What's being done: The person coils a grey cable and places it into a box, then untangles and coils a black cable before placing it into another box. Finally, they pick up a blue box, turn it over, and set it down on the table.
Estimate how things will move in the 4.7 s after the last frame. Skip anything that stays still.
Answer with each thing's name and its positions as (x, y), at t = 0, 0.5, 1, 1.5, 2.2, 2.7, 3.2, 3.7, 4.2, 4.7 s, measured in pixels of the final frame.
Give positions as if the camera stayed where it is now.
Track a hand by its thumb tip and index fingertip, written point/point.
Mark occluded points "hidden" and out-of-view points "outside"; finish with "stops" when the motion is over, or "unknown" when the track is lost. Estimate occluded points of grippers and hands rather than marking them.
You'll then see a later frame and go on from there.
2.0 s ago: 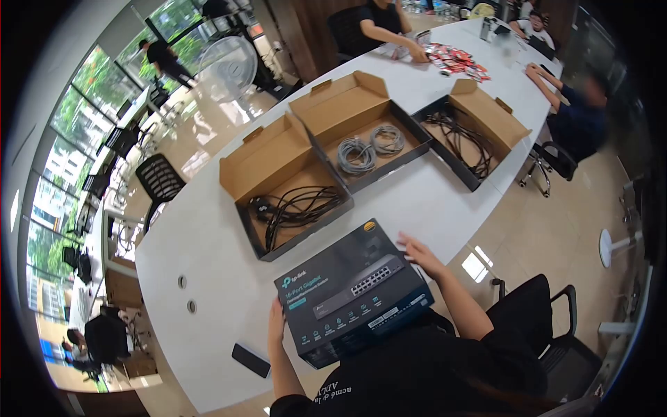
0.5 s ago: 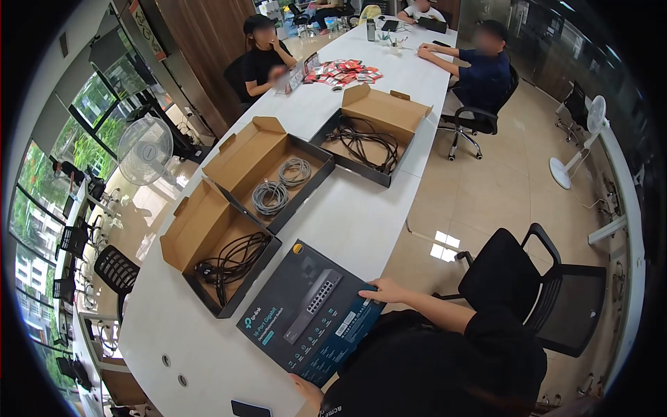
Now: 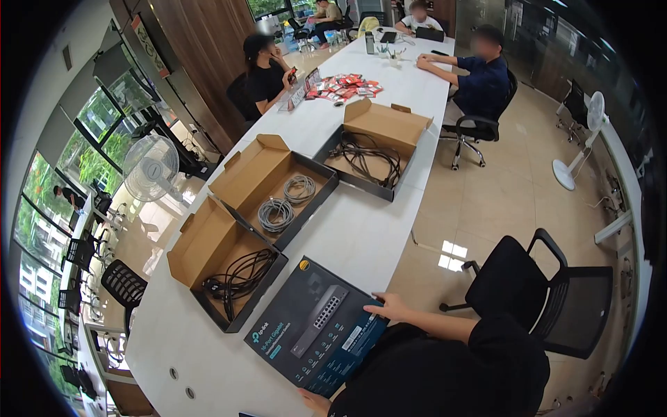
TP-Link switch box: (315, 325) (310, 322) (312, 297) (299, 280) (286, 271) (306, 286) (321, 299) stops
left hand: (300, 384)/(296, 384) (297, 385)/(291, 384) (276, 358)/(257, 354) (257, 341)/(238, 338) (242, 322)/(228, 323) (267, 338)/(246, 336) (325, 356)/(293, 353) (345, 366)/(324, 369) (349, 382)/(341, 384) (347, 391)/(344, 394)
right hand: (365, 308)/(369, 300) (361, 303)/(363, 293) (336, 278)/(359, 234) (310, 277)/(328, 233) (291, 265)/(306, 228) (329, 269)/(330, 231) (379, 291)/(380, 271) (451, 333)/(458, 330) (460, 334)/(463, 342) (455, 346)/(459, 351)

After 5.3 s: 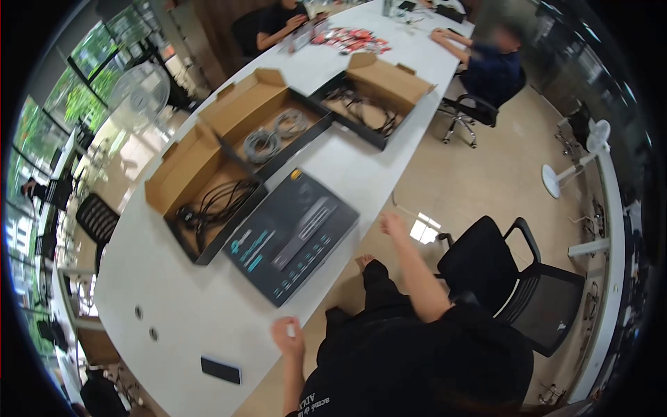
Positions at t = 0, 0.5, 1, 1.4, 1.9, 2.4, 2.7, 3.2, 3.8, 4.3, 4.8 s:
TP-Link switch box: (371, 101) (374, 100) (384, 103) (378, 106) (326, 179) (301, 169) (344, 183) (328, 184) stops
left hand: (295, 319)/(291, 321) (337, 224)/(315, 210) (366, 194)/(345, 179) (323, 176)/(318, 171) (254, 199)/(259, 189) (257, 202)/(255, 199) (269, 162)/(292, 158) (258, 197)/(247, 195) (308, 235)/(309, 239) (311, 242)/(317, 243) (313, 238)/(322, 243)
right hand: (385, 212)/(381, 216) (382, 132)/(398, 134) (419, 138)/(420, 135) (438, 145)/(436, 143) (405, 157)/(393, 153) (335, 107)/(322, 109) (347, 119)/(333, 114) (346, 118)/(338, 111) (393, 144)/(394, 157) (392, 145)/(393, 163) (394, 150)/(393, 158)

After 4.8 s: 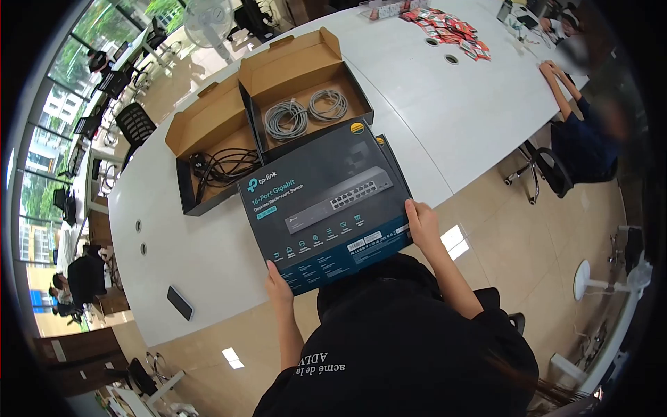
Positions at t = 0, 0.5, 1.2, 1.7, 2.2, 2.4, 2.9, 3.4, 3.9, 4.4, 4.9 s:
TP-Link switch box: (327, 205) (321, 218) (307, 179) (304, 173) (331, 203) (339, 199) (342, 196) (342, 195) (349, 201) stops
TP-Link switch box: (302, 94) (302, 94) (302, 94) (302, 94) (302, 94) (302, 94) (302, 94) (302, 94) (304, 90) (294, 67) (275, 138)
left hand: (267, 261)/(284, 262) (237, 274)/(229, 241) (210, 215)/(210, 199) (218, 207)/(213, 192) (252, 258)/(233, 237) (284, 271)/(282, 256) (275, 270)/(288, 247) (251, 196)/(256, 192) (279, 138)/(268, 136) (249, 124)/(252, 119) (237, 229)/(225, 203)
right hand: (408, 203)/(408, 206) (416, 211)/(425, 198) (329, 205)/(378, 157) (353, 174)/(411, 130) (385, 228)/(437, 181) (395, 241)/(434, 205) (420, 204)/(417, 187) (422, 205)/(421, 188) (425, 210)/(422, 195) (421, 194)/(408, 187) (462, 145)/(436, 138)

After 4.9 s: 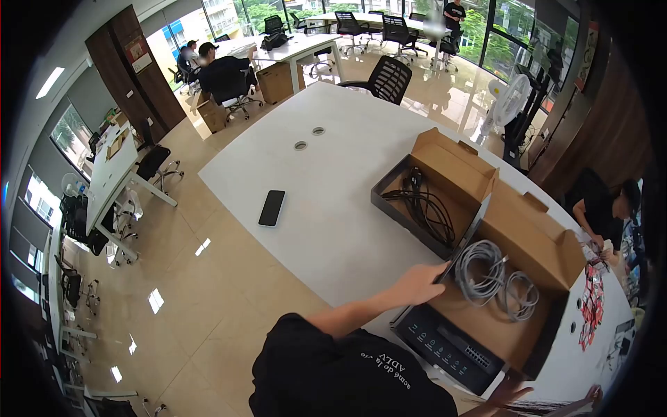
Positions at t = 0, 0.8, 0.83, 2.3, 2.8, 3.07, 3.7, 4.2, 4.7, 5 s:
TP-Link switch box: (508, 276) (487, 296) (488, 295) (481, 324) (479, 329) (481, 328) (477, 319) (477, 318) (478, 320) (483, 317)
left hand: (441, 287)/(449, 261) (473, 223)/(470, 225) (472, 222)/(471, 225) (455, 265)/(460, 246) (413, 302)/(410, 313) (412, 305)/(407, 318) (411, 308)/(404, 318) (414, 304)/(415, 318) (419, 304)/(415, 309) (423, 303)/(419, 287)
right hand: (534, 385)/(529, 367) (564, 287)/(549, 283) (564, 288)/(549, 284) (530, 347)/(534, 338) (511, 374)/(512, 369) (515, 373)/(509, 371) stops

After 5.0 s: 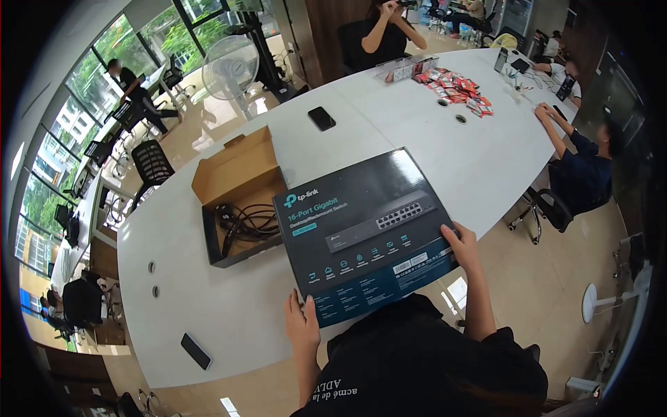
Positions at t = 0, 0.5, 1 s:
TP-Link switch box: (365, 236) (375, 242) (381, 235)
left hand: (306, 297)/(294, 288) (291, 311)/(276, 282) (277, 313)/(264, 272)
right hand: (445, 226)/(445, 231) (469, 210)/(471, 198) (441, 222)/(505, 178)

